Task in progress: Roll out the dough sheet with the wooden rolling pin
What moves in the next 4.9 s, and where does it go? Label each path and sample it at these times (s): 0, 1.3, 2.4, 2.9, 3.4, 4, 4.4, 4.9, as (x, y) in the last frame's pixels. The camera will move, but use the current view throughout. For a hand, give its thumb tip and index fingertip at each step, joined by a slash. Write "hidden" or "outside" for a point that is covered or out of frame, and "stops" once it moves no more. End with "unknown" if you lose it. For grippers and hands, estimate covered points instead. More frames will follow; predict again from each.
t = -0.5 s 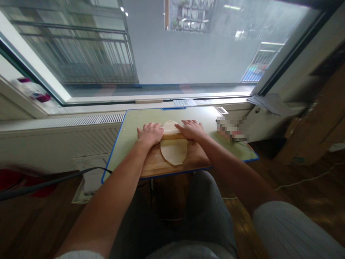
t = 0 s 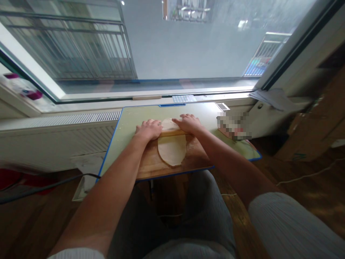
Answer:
wooden rolling pin: (169, 133) (170, 147) (169, 131) (169, 132) (169, 135) (169, 140) (170, 146) (170, 148)
left hand: (161, 124)/(160, 122) (164, 152)/(163, 146) (162, 124)/(158, 121) (160, 121)/(157, 121) (161, 127)/(159, 124) (160, 132)/(159, 129) (159, 143)/(160, 139) (161, 145)/(161, 137)
right hand: (173, 118)/(180, 117) (183, 141)/(183, 138) (174, 122)/(176, 115) (177, 124)/(177, 119) (178, 128)/(180, 125) (179, 135)/(183, 130) (181, 148)/(186, 137) (179, 146)/(185, 137)

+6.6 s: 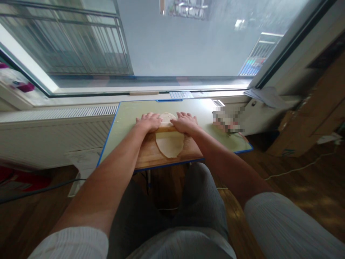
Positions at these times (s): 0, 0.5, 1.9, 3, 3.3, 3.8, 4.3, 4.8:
wooden rolling pin: (167, 129) (167, 132) (169, 150) (168, 150) (168, 152) (168, 158) (167, 146) (167, 137)
left hand: (162, 118)/(159, 114) (162, 123)/(159, 118) (161, 158)/(162, 146) (158, 139)/(156, 130) (157, 142)/(157, 135) (158, 152)/(158, 143) (159, 134)/(157, 128) (155, 117)/(154, 118)
right hand: (172, 120)/(176, 115) (174, 124)/(177, 121) (176, 167)/(184, 147) (179, 139)/(183, 130) (179, 144)/(182, 134) (180, 157)/(184, 144) (177, 136)/(180, 128) (174, 122)/(178, 119)

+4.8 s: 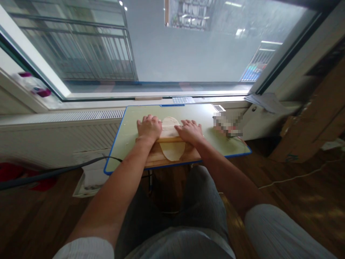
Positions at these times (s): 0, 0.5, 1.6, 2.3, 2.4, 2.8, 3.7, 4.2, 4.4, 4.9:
wooden rolling pin: (170, 140) (170, 144) (168, 135) (170, 144) (170, 141) (168, 132) (168, 129) (168, 133) (169, 136) (169, 145)
left hand: (159, 120)/(158, 122) (161, 129)/(159, 130) (164, 124)/(161, 123) (163, 144)/(161, 135) (162, 139)/(160, 132) (160, 121)/(159, 121) (160, 117)/(158, 119) (162, 124)/(160, 124) (162, 129)/(160, 127) (162, 151)/(159, 140)
right hand: (176, 126)/(180, 122) (176, 137)/(180, 129) (173, 121)/(177, 118) (177, 145)/(182, 133) (177, 139)/(182, 130) (175, 121)/(179, 120) (174, 118)/(178, 117) (175, 125)/(181, 123) (176, 130)/(182, 126) (181, 154)/(188, 140)

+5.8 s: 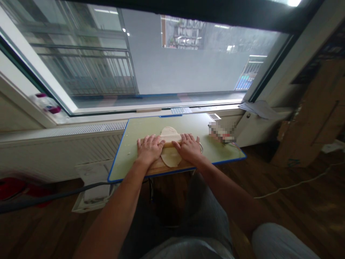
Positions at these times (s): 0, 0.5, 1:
wooden rolling pin: (168, 145) (168, 140) (168, 137)
left hand: (163, 140)/(160, 137) (163, 132)/(161, 134) (162, 127)/(160, 128)
right hand: (173, 141)/(181, 135) (171, 132)/(177, 132) (169, 127)/(175, 127)

